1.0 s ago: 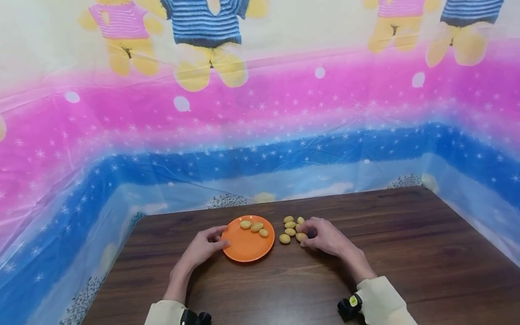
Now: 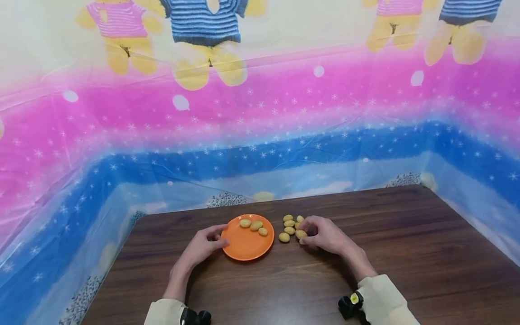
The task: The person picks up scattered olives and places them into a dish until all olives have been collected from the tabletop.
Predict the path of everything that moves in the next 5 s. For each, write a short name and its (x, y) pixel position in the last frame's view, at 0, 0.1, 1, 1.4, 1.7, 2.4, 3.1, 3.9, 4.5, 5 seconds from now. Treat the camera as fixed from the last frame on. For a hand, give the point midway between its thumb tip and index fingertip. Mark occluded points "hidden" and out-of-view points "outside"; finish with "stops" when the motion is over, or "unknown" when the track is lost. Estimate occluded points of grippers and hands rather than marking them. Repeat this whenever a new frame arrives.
yellow-green olive: (301, 234) (301, 234) (294, 231) (284, 230) (279, 232) (264, 234) (262, 237) stops
right hand: (293, 232) (292, 232) (285, 229) (278, 228) (271, 230) (257, 231) (255, 235) (261, 230) (272, 229) (275, 231)

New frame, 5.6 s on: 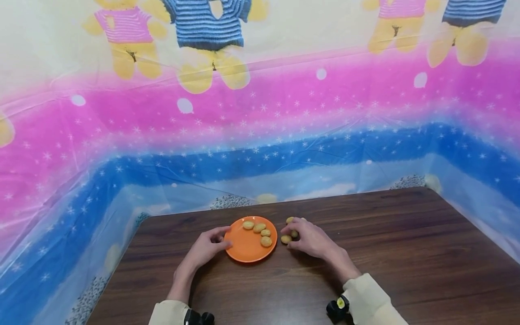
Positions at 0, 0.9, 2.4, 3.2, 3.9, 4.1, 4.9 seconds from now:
yellow-green olive: (286, 239) (284, 240) (254, 224) (242, 230) stops
right hand: (279, 236) (278, 235) (249, 222) (236, 228) (247, 223) (253, 223) (273, 219)

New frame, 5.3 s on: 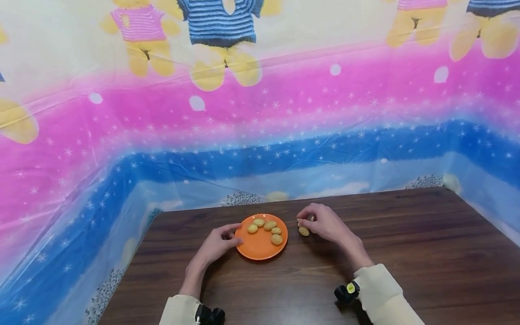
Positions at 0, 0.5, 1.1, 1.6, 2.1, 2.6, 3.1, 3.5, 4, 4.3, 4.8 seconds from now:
yellow-green olive: (304, 231) (304, 231) (304, 231) (303, 231) (304, 231) (305, 230) (304, 228) (302, 226) (296, 226) (291, 223) (281, 222)
right hand: (292, 218) (295, 220) (295, 224) (294, 227) (295, 227) (296, 226) (295, 225) (293, 224) (288, 223) (283, 221) (274, 221)

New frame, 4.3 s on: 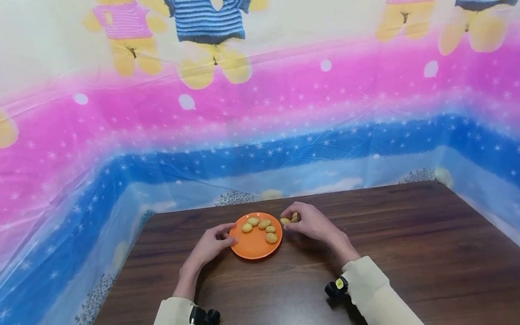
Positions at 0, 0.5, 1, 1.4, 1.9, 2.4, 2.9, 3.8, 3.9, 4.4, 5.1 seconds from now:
yellow-green olive: (285, 221) (275, 221) (266, 222) (260, 225) (254, 230) stops
right hand: (277, 219) (268, 219) (259, 220) (253, 223) (246, 229) (246, 231) (250, 229) (272, 221) (274, 221) (282, 221) (290, 220)

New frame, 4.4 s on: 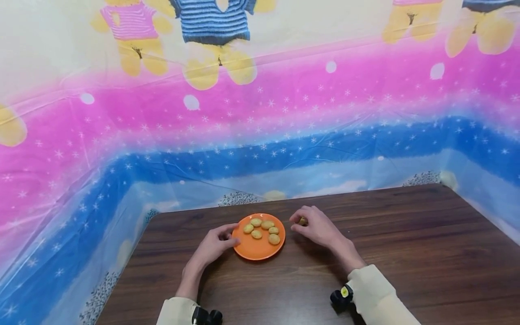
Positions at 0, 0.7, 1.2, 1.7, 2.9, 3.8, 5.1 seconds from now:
yellow-green olive: hidden hidden hidden (310, 227) (310, 229) (307, 233) (295, 227)
right hand: (285, 222) (293, 222) (297, 220) (302, 220) (302, 224) (300, 229) (289, 225)

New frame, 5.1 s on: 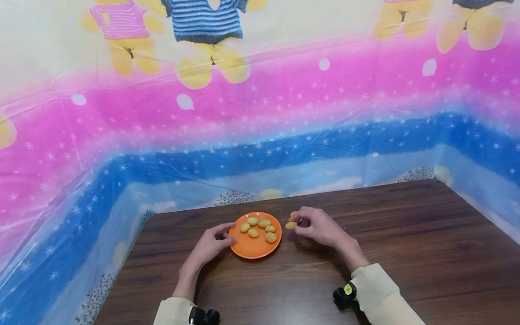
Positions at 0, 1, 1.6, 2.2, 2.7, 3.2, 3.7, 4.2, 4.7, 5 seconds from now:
yellow-green olive: (291, 225) (270, 227) (260, 229) (258, 236) stops
right hand: (286, 223) (265, 224) (255, 227) (253, 233) (253, 232) (265, 223) (275, 218) (283, 214) (291, 211) (295, 210)

